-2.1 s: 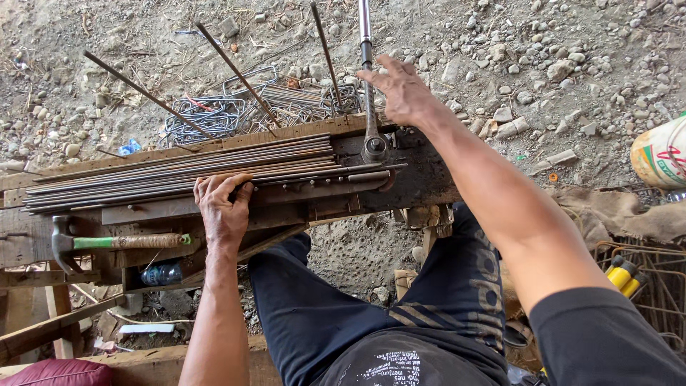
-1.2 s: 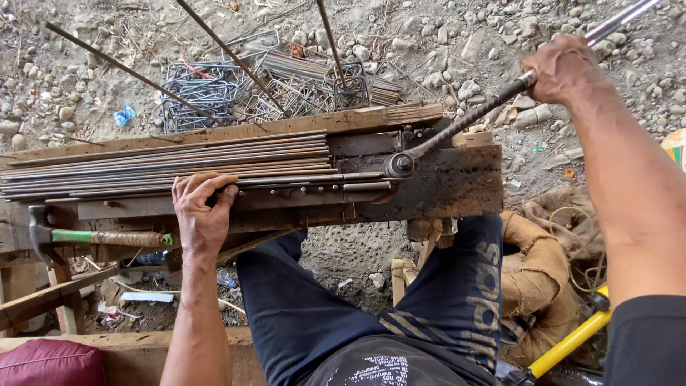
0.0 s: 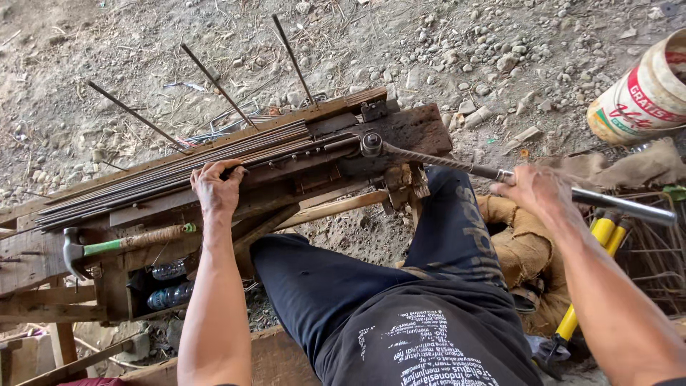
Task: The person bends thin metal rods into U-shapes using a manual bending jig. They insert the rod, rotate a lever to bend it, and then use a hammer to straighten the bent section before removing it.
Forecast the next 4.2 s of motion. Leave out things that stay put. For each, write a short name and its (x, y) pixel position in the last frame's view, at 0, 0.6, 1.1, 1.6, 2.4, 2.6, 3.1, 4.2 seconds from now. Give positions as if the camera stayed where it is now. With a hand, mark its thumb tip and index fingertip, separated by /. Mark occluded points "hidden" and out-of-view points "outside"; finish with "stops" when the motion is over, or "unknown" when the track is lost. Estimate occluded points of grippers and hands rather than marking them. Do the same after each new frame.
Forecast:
metal bending lever with chrome handle: (508, 177) (508, 169) (315, 55) stops
thin metal rod: (227, 174) (228, 170) (227, 174) (223, 174) (375, 53) (500, 150) (432, 131) (413, 121)
left hand: (241, 171)/(240, 165) (243, 171)/(242, 166) (243, 172)/(239, 166) (242, 175)/(242, 162) (393, 149)/(386, 134) (372, 193)/(372, 181) (241, 193)/(239, 182) (274, 181)/(269, 165)
right hand: (495, 191)/(517, 195) (497, 198)/(517, 172) (417, 169)/(419, 165) (361, 143)/(370, 151) (418, 117)/(412, 112) (436, 121)/(431, 119) (439, 132)/(437, 131) (424, 125)/(420, 120)

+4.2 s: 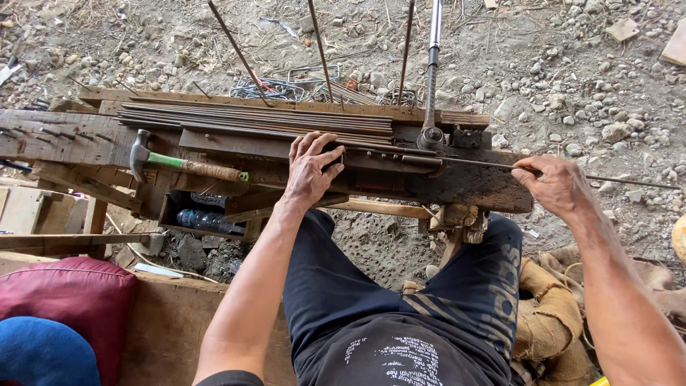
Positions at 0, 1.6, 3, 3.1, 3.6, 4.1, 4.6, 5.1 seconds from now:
metal bending lever with chrome handle: (433, 54) (563, 120) (593, 215) (590, 218) (582, 240) (583, 243) (584, 231) (585, 228)
thin metal rod: (506, 166) (472, 165) (448, 203) (448, 203) (439, 233) (439, 237) (441, 234) (443, 243)
left hand: (342, 167)/(343, 149) (343, 167)/(342, 151) (377, 221)/(377, 216) (436, 304)/(438, 286) (420, 370)/(419, 372) (423, 381)/(419, 382) (430, 381)/(427, 379) outside/(442, 359)
right hand: (515, 176)/(514, 168) (567, 129)/(576, 128) (573, 225)/(610, 240) (569, 222)/(610, 233) (564, 248)/(603, 252) (562, 249)/(595, 263) (568, 239)/(597, 235) (570, 237)/(595, 244)

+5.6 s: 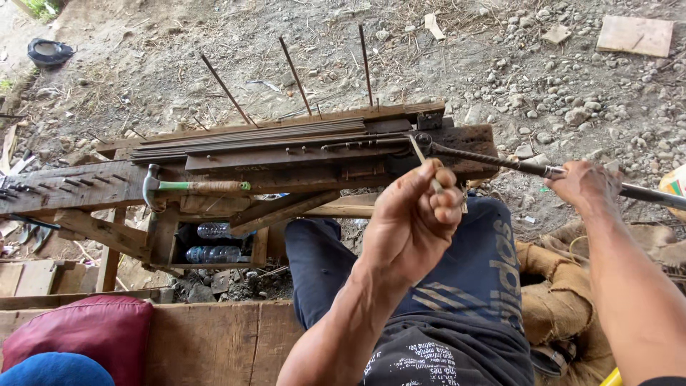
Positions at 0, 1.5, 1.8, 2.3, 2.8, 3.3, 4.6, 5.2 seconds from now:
metal bending lever with chrome handle: (551, 173) (396, 57) (396, 57) (396, 57) (396, 57) (396, 57) (454, 75) (502, 99)
thin metal rod: (418, 152) (399, 145) (400, 142) (409, 143) (405, 143) stops
left hand: (431, 175)/(433, 185) (348, 196)/(364, 192) (354, 197)/(367, 190) (371, 189)/(364, 165) (371, 186)/(370, 170) (371, 187)/(368, 167) (371, 194)/(365, 171) (373, 199)/(363, 172)
right hand: (540, 181)/(563, 174) (500, 160)/(489, 163) (493, 155)/(486, 158) (479, 142)/(475, 142) (466, 138)/(464, 143) (463, 138)/(462, 145) (461, 92)/(448, 92) (512, 112)/(507, 98)

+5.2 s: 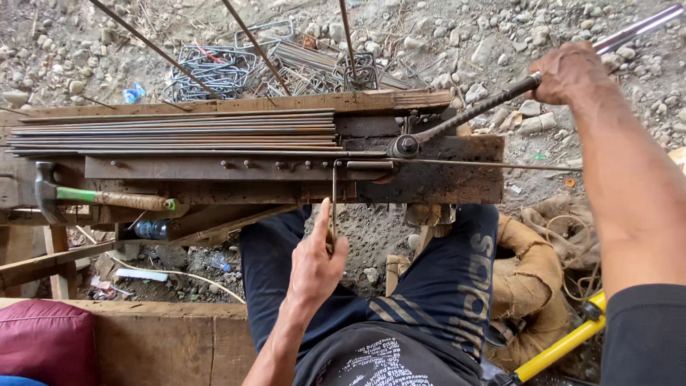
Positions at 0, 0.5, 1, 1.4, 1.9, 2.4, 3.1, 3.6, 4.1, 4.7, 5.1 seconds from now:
metal bending lever with chrome handle: (534, 80) (550, 96) (570, 174) (558, 233) (556, 242) (560, 217) (391, 17) stops
thin metal rod: (388, 160) (389, 158) (398, 172) (394, 174) (393, 184) (393, 184) (392, 208) (371, 195) (370, 175) stops
left hand: (340, 238)/(329, 198) (333, 260)/(332, 206) (330, 267)/(335, 214) (329, 264)/(330, 210) (332, 275)/(336, 217) (336, 269)/(333, 215) (324, 252)/(336, 236) (309, 96)/(301, 125) (311, 42)/(300, 77) (295, 62)/(300, 92) (286, 116)/(311, 125)
right hand: (542, 96)/(540, 69) (537, 112)/(565, 101) (559, 183)/(570, 198) (535, 240)/(556, 257) (537, 258)/(552, 267) (534, 231)/(563, 244) (431, 285)/(438, 231) (406, 35)/(412, 69) (396, 38)/(408, 63) outside/(390, 24) outside/(427, 22)

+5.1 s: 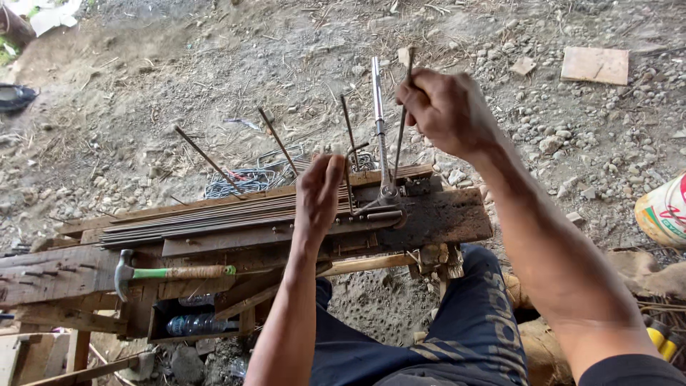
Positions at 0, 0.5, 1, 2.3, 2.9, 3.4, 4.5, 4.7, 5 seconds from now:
metal bending lever with chrome handle: (381, 125) (381, 125) (381, 125) (381, 125) (381, 125) (399, 126) (482, 155) (480, 155) (485, 150)
thin metal rod: (388, 193) (340, 232) (343, 232) (315, 220) (316, 219) stops
left hand: (337, 165)/(347, 175) (332, 255)/(350, 245) (333, 256)/(348, 253) (311, 242)/(310, 226) (318, 244)/(313, 222) (318, 247)/(309, 229) (408, 259)/(394, 240) (414, 258)/(406, 259) (412, 254)/(406, 256)
right hand: (402, 95)/(404, 112) (519, 178)/(494, 179) (545, 203)/(521, 203) (432, 201)/(421, 209) (397, 171)/(392, 165) (395, 164)/(394, 163) (485, 161)/(493, 160) (482, 161)/(489, 160) (491, 161)/(482, 146)

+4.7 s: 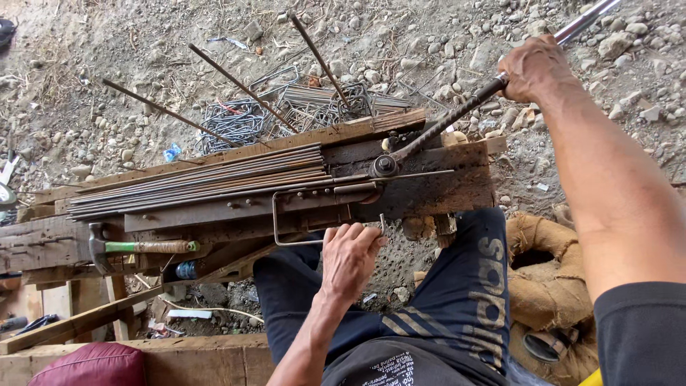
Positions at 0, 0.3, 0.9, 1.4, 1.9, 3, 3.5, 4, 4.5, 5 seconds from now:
metal bending lever with chrome handle: (502, 81) (509, 74) (548, 147) (555, 222) (554, 229) (559, 190) (559, 183) (561, 185) (559, 182) (529, 115)
thin metal rod: (277, 194) (270, 197) (272, 205) (271, 200) (271, 205) (275, 196) (278, 179) (332, 194) (332, 199) (340, 193)
left hand: (387, 240)/(379, 238) (383, 236)/(379, 235) (381, 242)/(378, 243) (377, 235)/(377, 234) (378, 241)/(379, 237) (308, 251)/(288, 201) (237, 173)/(249, 178) (380, 309)/(372, 268) (384, 303)/(369, 256) (395, 298)/(381, 252)
right hand: (504, 89)/(514, 87) (515, 90)/(507, 66) (544, 158)/(560, 143) (533, 232)/(564, 242) (535, 237)/(562, 246) (545, 199)/(571, 199) (551, 192)/(569, 197) (560, 200)/(572, 202) (549, 192)/(570, 196) (584, 92)/(579, 92)

